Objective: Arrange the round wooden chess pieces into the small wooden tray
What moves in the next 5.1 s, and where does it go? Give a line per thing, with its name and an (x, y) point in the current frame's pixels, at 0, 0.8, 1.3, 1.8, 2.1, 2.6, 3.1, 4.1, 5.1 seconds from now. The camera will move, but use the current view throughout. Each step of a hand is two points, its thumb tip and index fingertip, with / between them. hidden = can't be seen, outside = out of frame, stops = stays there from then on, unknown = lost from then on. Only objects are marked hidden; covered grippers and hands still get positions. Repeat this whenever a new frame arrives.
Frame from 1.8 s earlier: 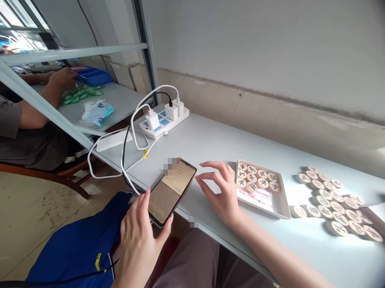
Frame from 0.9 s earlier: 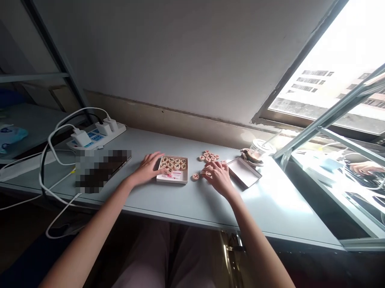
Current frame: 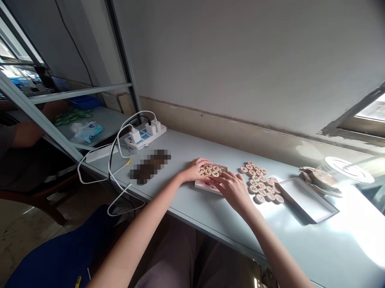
round wooden chess piece, black character: hidden hidden (256, 194) (230, 183) (226, 186) stops
left hand: (210, 181)/(212, 165) (213, 178)/(213, 162) (213, 177)/(213, 161) (213, 177)/(213, 162) (212, 177)/(211, 162) (200, 158)/(201, 154) (199, 163)/(205, 160) stops
right hand: (214, 180)/(212, 179) (246, 187)/(244, 176) (257, 195)/(250, 190) (227, 185)/(228, 180) (226, 184)/(224, 185) (256, 188)/(253, 180) (255, 191)/(251, 182) (209, 185)/(205, 186) (257, 212)/(254, 210)

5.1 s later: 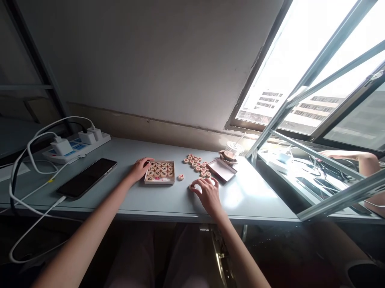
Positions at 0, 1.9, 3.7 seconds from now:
round wooden chess piece, black character: (192, 187) (199, 183) (168, 177)
right hand: (193, 185)/(192, 185) (200, 184)/(198, 182) (168, 176)/(169, 178)

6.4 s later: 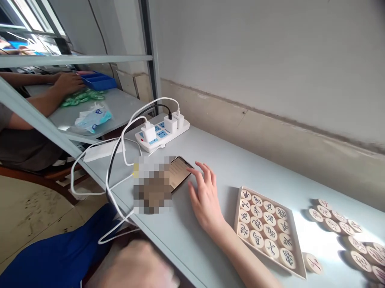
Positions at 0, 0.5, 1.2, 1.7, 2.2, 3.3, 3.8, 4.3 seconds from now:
round wooden chess piece, red character: (312, 263) (312, 263) (312, 263) (312, 263) (312, 263) (255, 194) (256, 195) (253, 193)
round wooden chess piece, red character: (316, 215) (316, 215) (316, 215) (316, 215) (316, 215) (316, 215) (301, 207) (264, 201)
right hand: (193, 182)/(188, 171) (182, 183)/(179, 169) (179, 185)/(180, 167) (199, 191)/(194, 170) outside/(320, 258) (338, 229)/(328, 221) (311, 214)/(304, 209) (343, 220)/(330, 201)

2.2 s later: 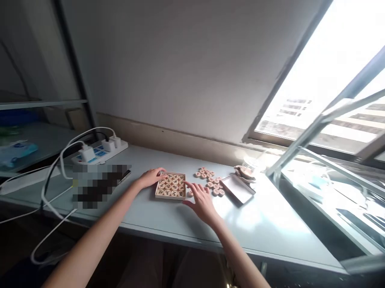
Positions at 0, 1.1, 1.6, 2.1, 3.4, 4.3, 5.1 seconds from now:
round wooden chess piece, red character: (191, 193) (168, 171) stops
round wooden chess piece, red character: (197, 174) (197, 174) (189, 171) (175, 174) stops
round wooden chess piece, red character: hidden hidden hidden (201, 169) (181, 176) stops
round wooden chess piece, red character: hidden hidden hidden hidden (201, 174) (186, 177) (187, 177)
left hand: (166, 175)/(166, 173) (171, 171)/(170, 173) (171, 169)/(170, 173) (171, 169)/(170, 173) (173, 170)/(171, 172) (168, 170)/(171, 172) (165, 171)/(170, 171)
right hand: (185, 197)/(185, 183) (203, 174)/(202, 174) (188, 170)/(189, 170) (202, 169)/(200, 164) (202, 172)/(199, 167) (182, 178)/(183, 171) (205, 177)/(201, 176)

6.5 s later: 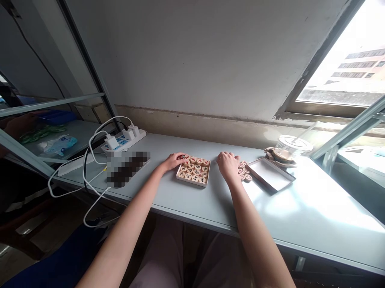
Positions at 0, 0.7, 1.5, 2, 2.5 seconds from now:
round wooden chess piece, red character: hidden (196, 162) (192, 164) (186, 163) (186, 163)
round wooden chess piece, red character: hidden (204, 161) (198, 166) (192, 164) (192, 164)
left hand: (188, 161)/(188, 157) (189, 162)/(189, 157) (189, 161)/(189, 157) (165, 156)/(166, 148) (123, 163)/(129, 153)
right hand: (220, 159)/(217, 160) (195, 163)/(193, 162) (193, 165)/(189, 163) (203, 155)/(199, 154) (209, 151)/(208, 150)

